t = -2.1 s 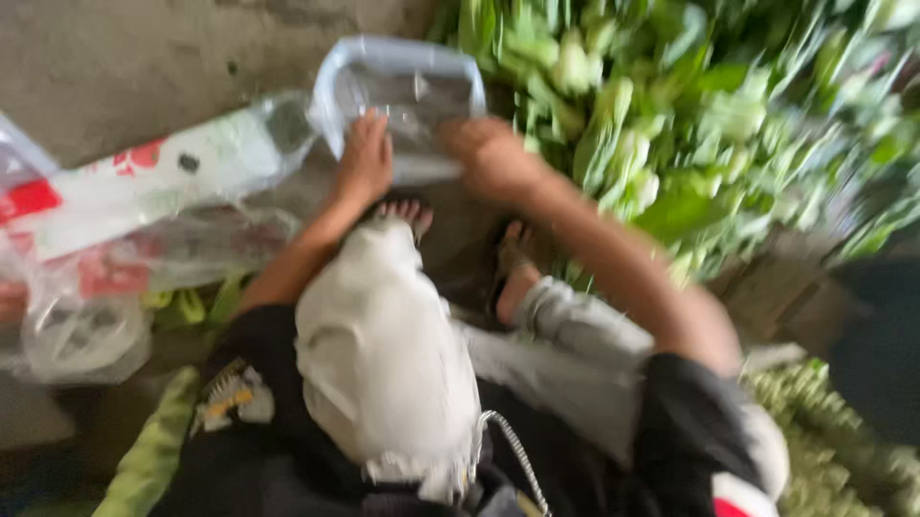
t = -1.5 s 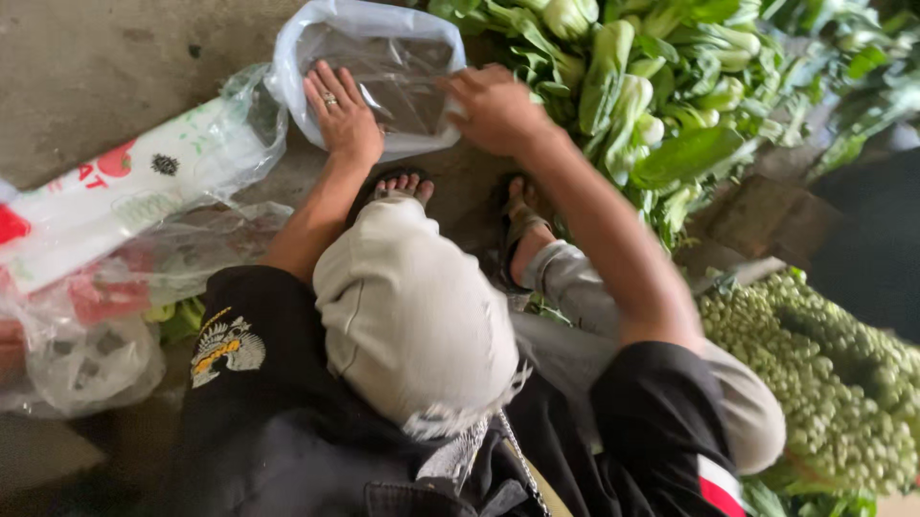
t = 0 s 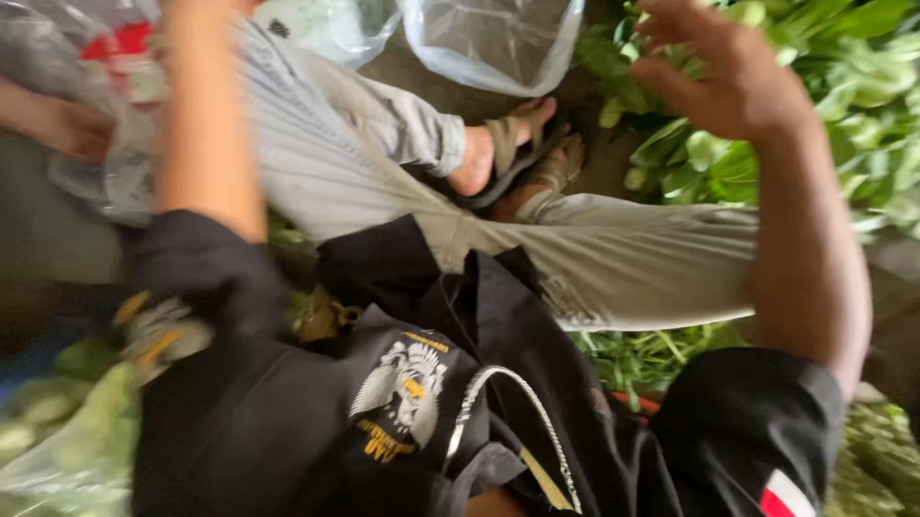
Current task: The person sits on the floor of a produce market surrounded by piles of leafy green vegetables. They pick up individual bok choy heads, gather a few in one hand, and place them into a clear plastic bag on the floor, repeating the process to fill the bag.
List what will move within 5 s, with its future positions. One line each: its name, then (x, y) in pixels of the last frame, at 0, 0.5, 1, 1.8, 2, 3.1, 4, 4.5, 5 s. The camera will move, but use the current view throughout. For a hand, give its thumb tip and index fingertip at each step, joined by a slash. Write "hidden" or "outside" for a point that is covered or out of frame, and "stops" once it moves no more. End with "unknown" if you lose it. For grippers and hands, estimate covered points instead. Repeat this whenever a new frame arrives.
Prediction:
right hand: (647, 75)/(656, 39) (735, 3)/(730, 30) (507, 53)/(507, 44) outside outside (898, 152)/(855, 136) outside outside (616, 201)/(654, 154)

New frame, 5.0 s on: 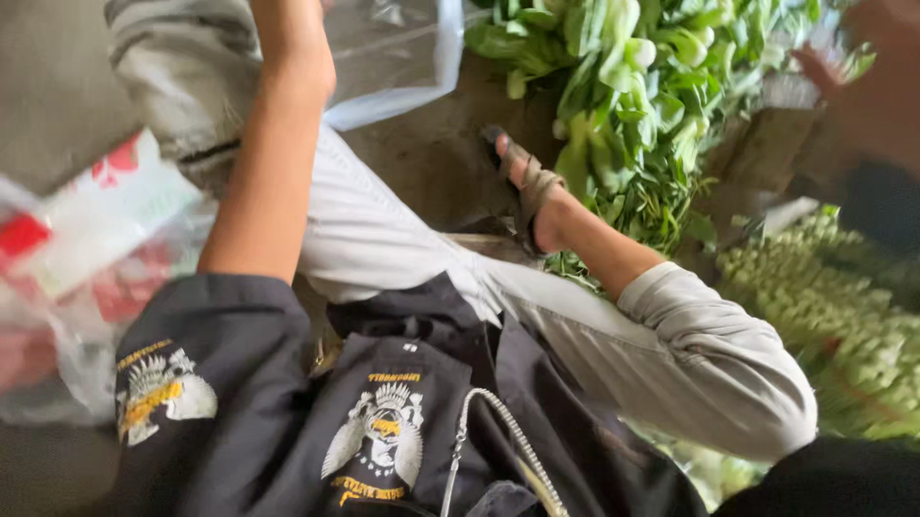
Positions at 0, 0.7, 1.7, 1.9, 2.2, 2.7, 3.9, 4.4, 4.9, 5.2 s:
clear plastic bag with rolled rim: (388, 50) (388, 50) (360, 62) (376, 75) (385, 79) (383, 77) (497, 91) (518, 100) (503, 113) (507, 85)
heap of loose bok choy: (632, 65) (632, 65) (632, 65) (632, 65) (632, 65) (664, 44) outside outside stops
left hand: outside (350, 33)/(344, 28) (407, 73)/(393, 46) (420, 73)/(406, 51) (426, 84)/(417, 63) (424, 79)/(415, 64) (483, 132)/(498, 108) (414, 53)/(401, 44) (382, 62)/(363, 45) (337, 28)/(322, 17)
right hand: (556, 170)/(565, 115) (484, 75)/(477, 71) (431, 71)/(438, 73) (472, 72)/(471, 82) (462, 77)/(463, 81) (494, 70)/(482, 72) outside (620, 20)/(631, 18) (436, 134)/(447, 112) (462, 122)/(472, 119)

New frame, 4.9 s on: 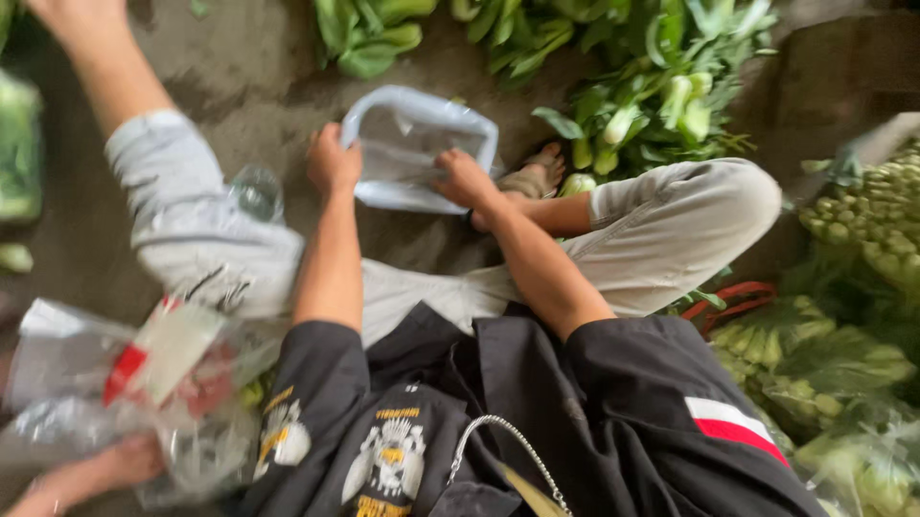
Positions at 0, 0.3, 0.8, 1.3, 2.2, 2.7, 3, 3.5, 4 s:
clear plastic bag with rolled rim: (417, 149) (412, 126) (440, 114) (452, 108) (497, 111) (396, 112) stops
bunch of bok choy heads: hidden hidden hidden hidden hidden hidden hidden outside (456, 156)
left hand: (359, 132)/(341, 124) (312, 120)/(300, 115) (368, 111)/(349, 83) (666, 377)/(675, 377) (610, 191)/(625, 232) (355, 122)/(366, 140) (357, 123)/(369, 156) (511, 77)/outside (482, 160)/(468, 159)
right hand: (420, 177)/(425, 154) (439, 158)/(450, 152) (442, 147)/(435, 124) (448, 123)/(450, 84) (477, 92)/(474, 59) outside outside (526, 40)/outside outside

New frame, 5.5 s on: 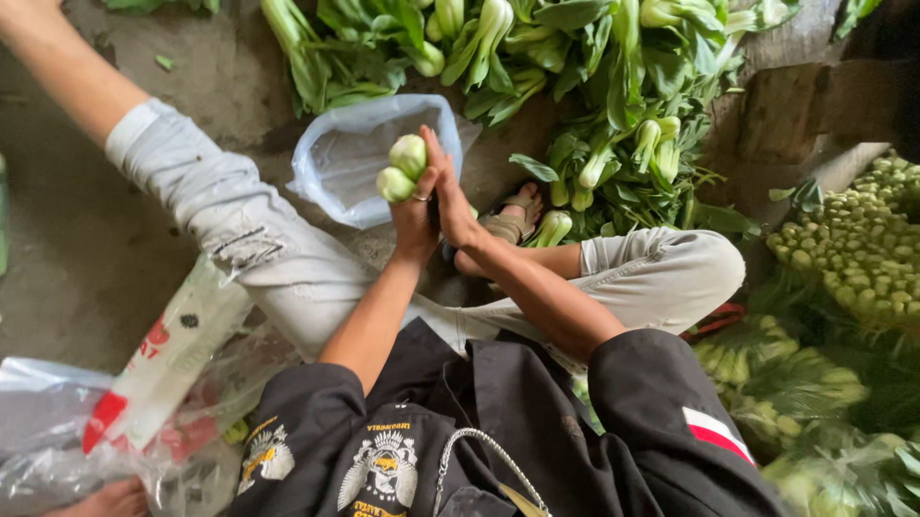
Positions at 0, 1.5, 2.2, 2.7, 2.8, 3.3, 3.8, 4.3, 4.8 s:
bunch of bok choy heads: (405, 169) (431, 120) (418, 100) (504, 147) (507, 150) (476, 119) (298, 109) (504, 129) (516, 134)
left hand: (431, 172)/(416, 147) (456, 127)/(450, 78) (442, 153)/(405, 45) (541, 195)/(512, 102) (543, 208)/(517, 98) (475, 125)/(461, 94) (258, 94)/(260, 35) (510, 154)/(497, 115) (516, 152)/(503, 121)
right hand: (439, 173)/(426, 131) outside (517, 142)/(534, 103) (561, 83)/(506, 75) (552, 90)/(510, 84) (507, 114)/(525, 61) (677, 55)/(696, 14) (546, 80)/(562, 38) (559, 117)/(602, 63)

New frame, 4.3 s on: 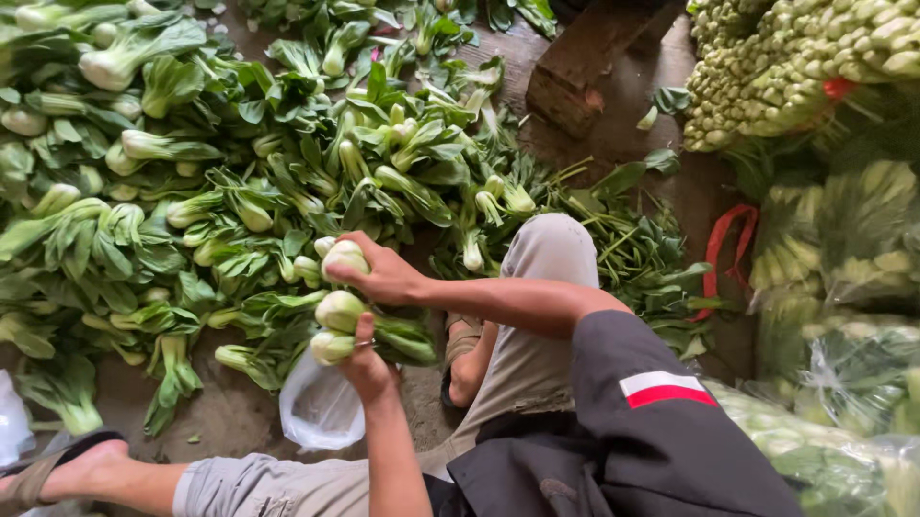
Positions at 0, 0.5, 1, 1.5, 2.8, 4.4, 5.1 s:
bunch of bok choy heads: (351, 312) (348, 312) (361, 290) (378, 291) (357, 362) (328, 405) (313, 416)
left hand: (369, 319)/(346, 307) (364, 317)/(345, 309) (391, 294)/(367, 282) (407, 294)/(370, 289) (373, 355)/(354, 347) (341, 396)/(340, 392) (329, 404)/(317, 400)
right hand: (332, 274)/(337, 242) (351, 284)/(350, 238) (376, 285)/(361, 230) (383, 252)/(371, 230) (355, 321)/(349, 317) unknown

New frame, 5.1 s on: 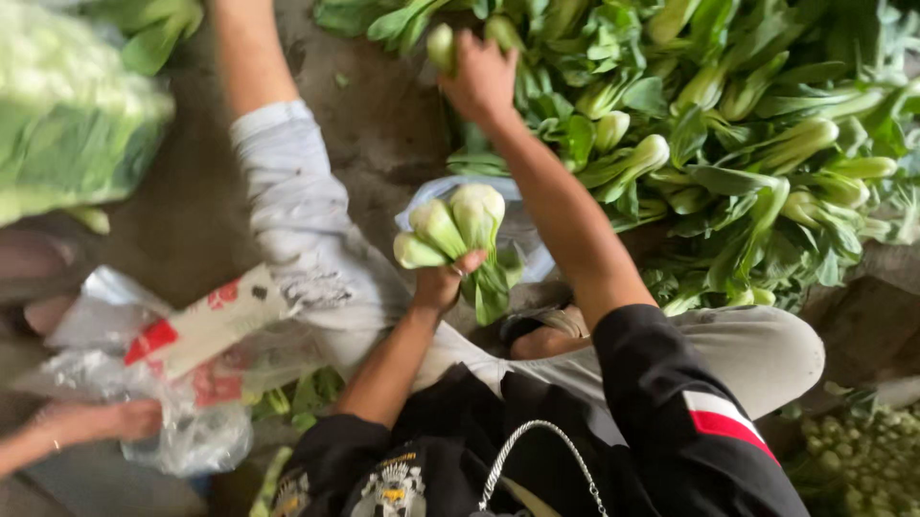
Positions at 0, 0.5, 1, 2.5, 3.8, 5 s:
bunch of bok choy heads: (457, 237) (458, 212) (495, 239) (471, 253) (524, 265) (492, 274)
left hand: (482, 256)/(472, 227) (484, 236)/(471, 210) (505, 260)/(492, 232) (474, 288)/(484, 263) (516, 301)/(516, 259) (486, 283)/(498, 256)
right hand: (437, 65)/(460, 26) (528, 191)/(547, 156) (528, 243)/(562, 210) (562, 245)/(549, 227) (599, 265)/(621, 218) (501, 320)/(522, 255)

